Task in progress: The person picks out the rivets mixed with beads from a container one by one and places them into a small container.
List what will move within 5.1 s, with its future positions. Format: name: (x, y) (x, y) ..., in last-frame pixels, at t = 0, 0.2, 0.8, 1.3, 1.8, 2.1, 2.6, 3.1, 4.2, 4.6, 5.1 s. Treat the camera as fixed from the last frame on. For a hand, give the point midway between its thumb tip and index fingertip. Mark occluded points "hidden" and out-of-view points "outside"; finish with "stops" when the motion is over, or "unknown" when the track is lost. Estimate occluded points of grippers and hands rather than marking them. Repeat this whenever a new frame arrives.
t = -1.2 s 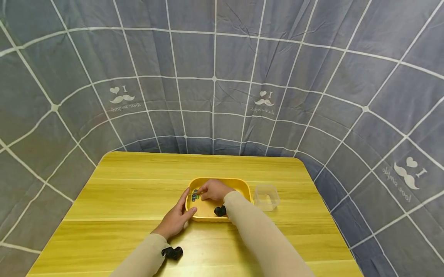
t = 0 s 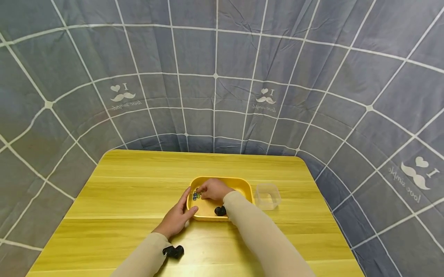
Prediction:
left hand: (191, 197) (191, 197) (191, 198) (192, 200) (193, 200) (194, 201) (195, 203) (196, 201) (194, 207) (195, 207) unknown
right hand: (196, 196) (196, 196) (197, 199) (198, 199) (198, 199) (199, 200) (199, 201) (200, 199) (199, 202) (200, 201) (203, 203)

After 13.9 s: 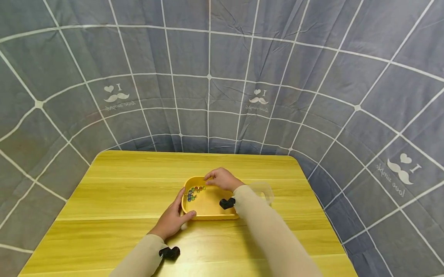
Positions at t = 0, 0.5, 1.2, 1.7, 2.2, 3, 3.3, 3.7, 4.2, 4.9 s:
right hand: (202, 183) (196, 192) (190, 197) stops

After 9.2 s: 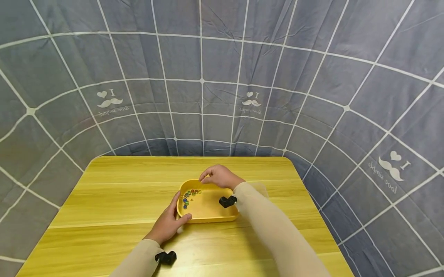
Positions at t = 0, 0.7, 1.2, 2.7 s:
small metal rivet: (200, 182) (207, 176) (216, 173) (255, 181)
right hand: (198, 182) (204, 177) (214, 174) (253, 182)

